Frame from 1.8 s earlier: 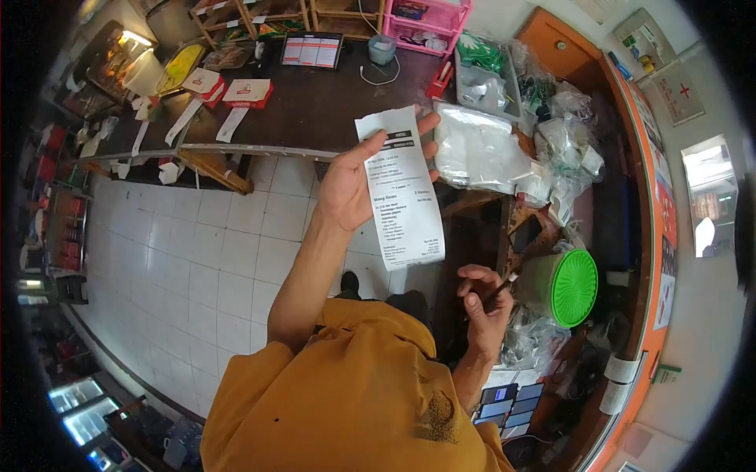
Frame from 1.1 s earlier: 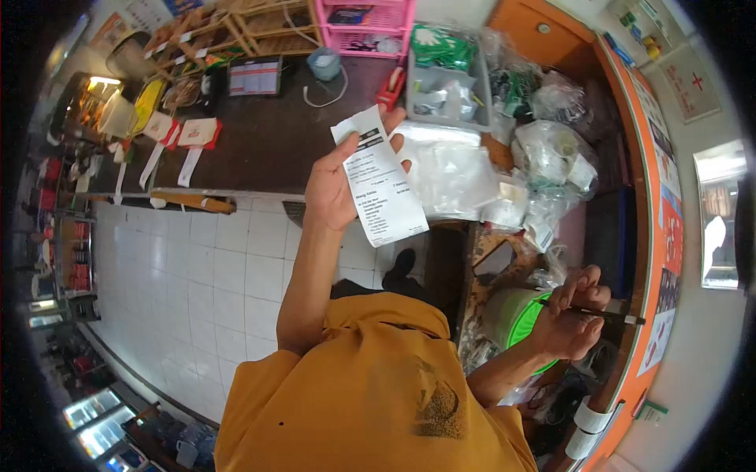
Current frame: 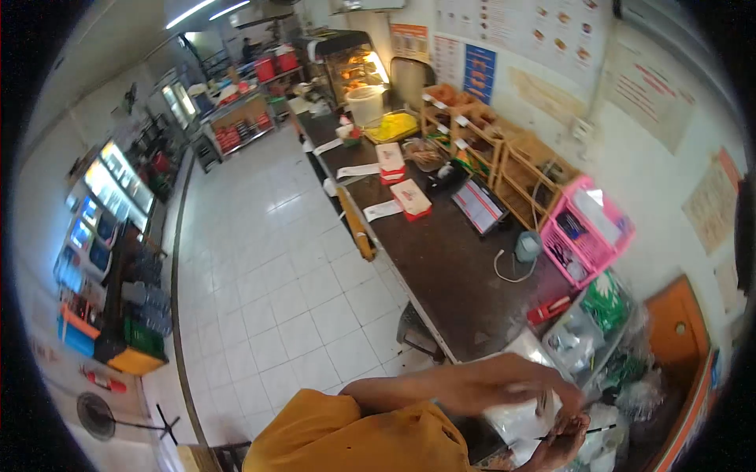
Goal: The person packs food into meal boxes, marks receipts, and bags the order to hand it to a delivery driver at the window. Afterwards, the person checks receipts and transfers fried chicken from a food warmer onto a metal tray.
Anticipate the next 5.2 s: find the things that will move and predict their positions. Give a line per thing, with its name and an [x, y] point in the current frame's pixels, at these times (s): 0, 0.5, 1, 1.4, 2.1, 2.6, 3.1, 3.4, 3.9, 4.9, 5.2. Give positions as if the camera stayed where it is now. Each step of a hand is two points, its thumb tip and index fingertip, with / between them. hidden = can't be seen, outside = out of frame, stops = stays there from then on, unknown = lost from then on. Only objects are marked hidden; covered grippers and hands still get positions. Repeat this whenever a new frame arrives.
long printed order receipt: [546, 407] [560, 330] [597, 422] [544, 391] [508, 364] [494, 331] [491, 368] [489, 390] [487, 392] [543, 384] [521, 349]
black pen: [579, 433] [558, 372] outside outside [503, 413] [546, 412] hidden hidden hidden hidden hidden
clear plastic bag with meal box and receipt: [542, 415] [542, 415] [542, 415] [542, 415] [542, 415] [549, 406] [576, 350] [575, 345] [578, 343] [679, 411] hidden
left hand: [544, 413]/[567, 411] [547, 323]/[563, 370] [591, 397]/[605, 426] [562, 353]/[579, 361] [526, 339]/[542, 344] [518, 335]/[522, 332] [535, 335]/[539, 345] [512, 331]/[516, 343] [503, 330]/[507, 345] [572, 364]/[574, 388] [551, 325]/[555, 342]
right hand: [590, 428]/[581, 416] [544, 369]/[536, 360] outside [513, 471]/[513, 470] [496, 413]/[504, 420] [539, 408]/[540, 413] [529, 352]/[551, 343] [527, 344]/[550, 332] [536, 334]/[554, 323] unknown

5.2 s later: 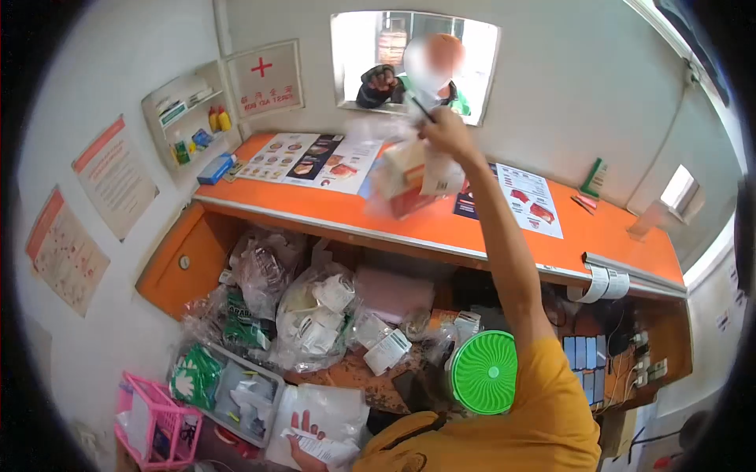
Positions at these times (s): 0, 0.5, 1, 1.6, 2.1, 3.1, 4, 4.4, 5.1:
long printed order receipt: [321, 447] outside outside hidden hidden hidden hidden hidden hidden
black pen: [422, 109] [440, 120] [325, 429] hidden hidden hidden hidden hidden hidden
clear plastic bag with meal box and receipt: [413, 175] [416, 145] hidden hidden hidden hidden hidden hidden hidden
left hand: [283, 433]/[291, 414] outside/[300, 466] outside unknown
right hand: [421, 128]/[424, 130] [429, 130]/[433, 134] [342, 441]/[329, 427] unknown

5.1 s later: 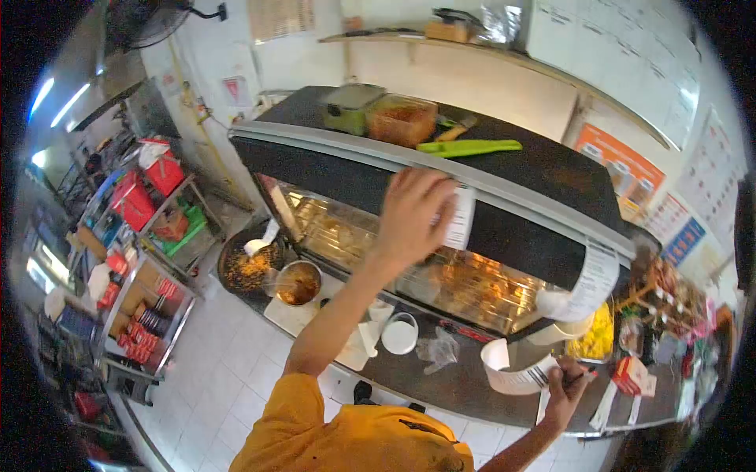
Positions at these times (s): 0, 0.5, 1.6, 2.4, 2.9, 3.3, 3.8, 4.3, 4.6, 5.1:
long printed order receipt: [517, 374] [480, 370] [517, 298] [502, 241] [435, 218] [413, 222] stops
black pen: [576, 380] [533, 372] [570, 256] [512, 226] [438, 205] [456, 221] [409, 369] [411, 388] [430, 410] [489, 387]
short printed order receipt: [456, 217] [323, 171] [311, 171] stops
long printed order receipt: [591, 281] [591, 281] [374, 212] [369, 205] stops
left hand: [450, 203]/[452, 187] [350, 171]/[330, 137] [377, 183]/[388, 169] [266, 329]/[273, 323] [290, 314]/[301, 314] [296, 327]/[305, 322] [416, 369]/[419, 365] [387, 362]/[392, 363] [434, 400]/[434, 410] [495, 385]/[489, 390]
right hand: [555, 369]/[559, 366] [514, 365]/[520, 362] [535, 250]/[544, 243] [519, 226]/[523, 212] [450, 210]/[448, 186] [453, 218]/[461, 195] [415, 383]/[412, 378] [407, 398]/[411, 398] [424, 421]/[422, 422] outside

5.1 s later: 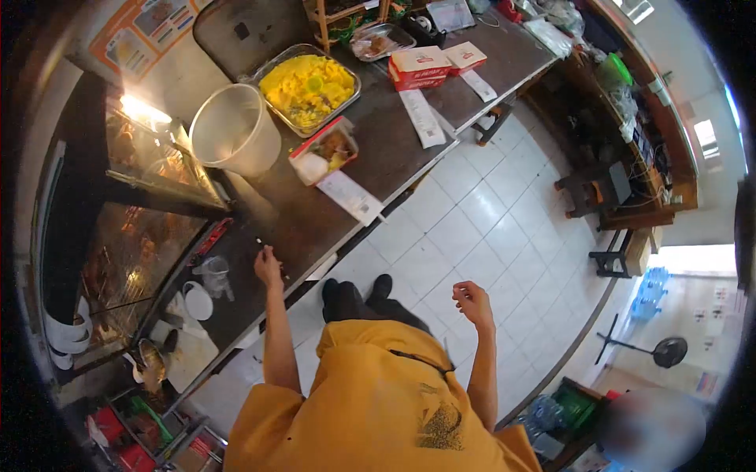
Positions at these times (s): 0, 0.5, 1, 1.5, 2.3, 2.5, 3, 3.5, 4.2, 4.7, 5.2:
black pen: [267, 253] [300, 214] [406, 211] [405, 190] [368, 190] [365, 192] [356, 194] [351, 183] [354, 173] [344, 183] [379, 175]
left hand: [267, 246]/[274, 251] [308, 206]/[304, 216] [398, 202]/[397, 207] [389, 214]/[382, 212] [345, 210]/[331, 196] [345, 209]/[331, 196] unknown
right hand: [456, 290]/[456, 289] [485, 250]/[487, 248] [481, 185]/[475, 183] [410, 204]/[413, 207] [349, 192]/[349, 190] [344, 191]/[345, 187] [338, 191]/[340, 190] [334, 183]/[335, 182] [334, 178]/[336, 176] [328, 184]/[329, 181] [360, 181]/[362, 178]

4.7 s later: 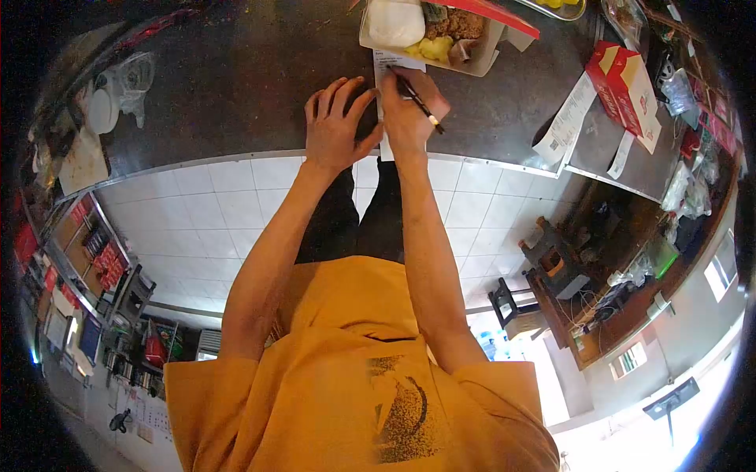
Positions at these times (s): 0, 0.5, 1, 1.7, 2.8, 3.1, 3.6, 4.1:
black pen: [417, 100] [469, 141] [427, 144] [429, 139] [689, 115] hidden hidden hidden
left hand: [378, 124]/[374, 90] [380, 126]/[377, 91] [379, 126]/[379, 91] [379, 127]/[377, 91] [345, 143]/[328, 112] [290, 187]/[268, 177] [309, 225]/[285, 220] [291, 202]/[272, 190]
right hand: [394, 74]/[398, 71] [439, 117]/[444, 111] [407, 121]/[415, 116] [406, 115]/[413, 116] [664, 111]/[660, 91] unknown

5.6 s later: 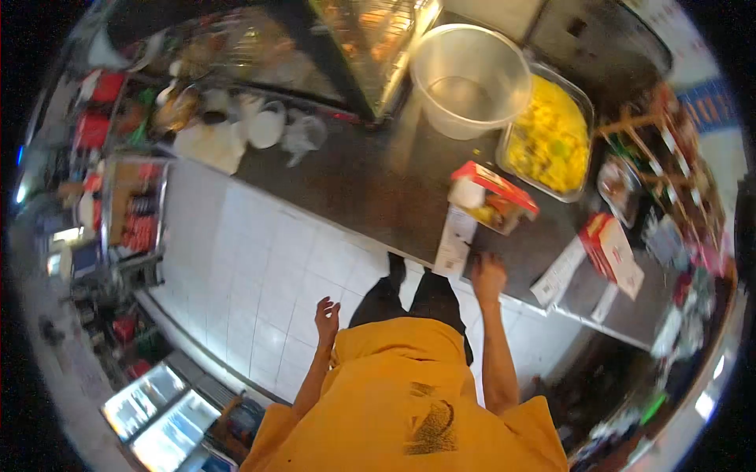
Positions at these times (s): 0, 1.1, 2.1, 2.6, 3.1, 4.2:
small yellow paper food box: hidden hidden [101, 168] [103, 166] [79, 158] [307, 137]
left hand: [335, 304]/[327, 297] [180, 167]/[178, 158] [99, 186]/[97, 186] [102, 176]/[99, 174] [101, 172]/[101, 169] [158, 80]/[158, 59]
right hand: [476, 262]/[483, 255] [160, 152]/[164, 154] [104, 177]/[102, 166] [103, 172]/[104, 168] [82, 158]/[83, 154] [294, 160]/[301, 165]

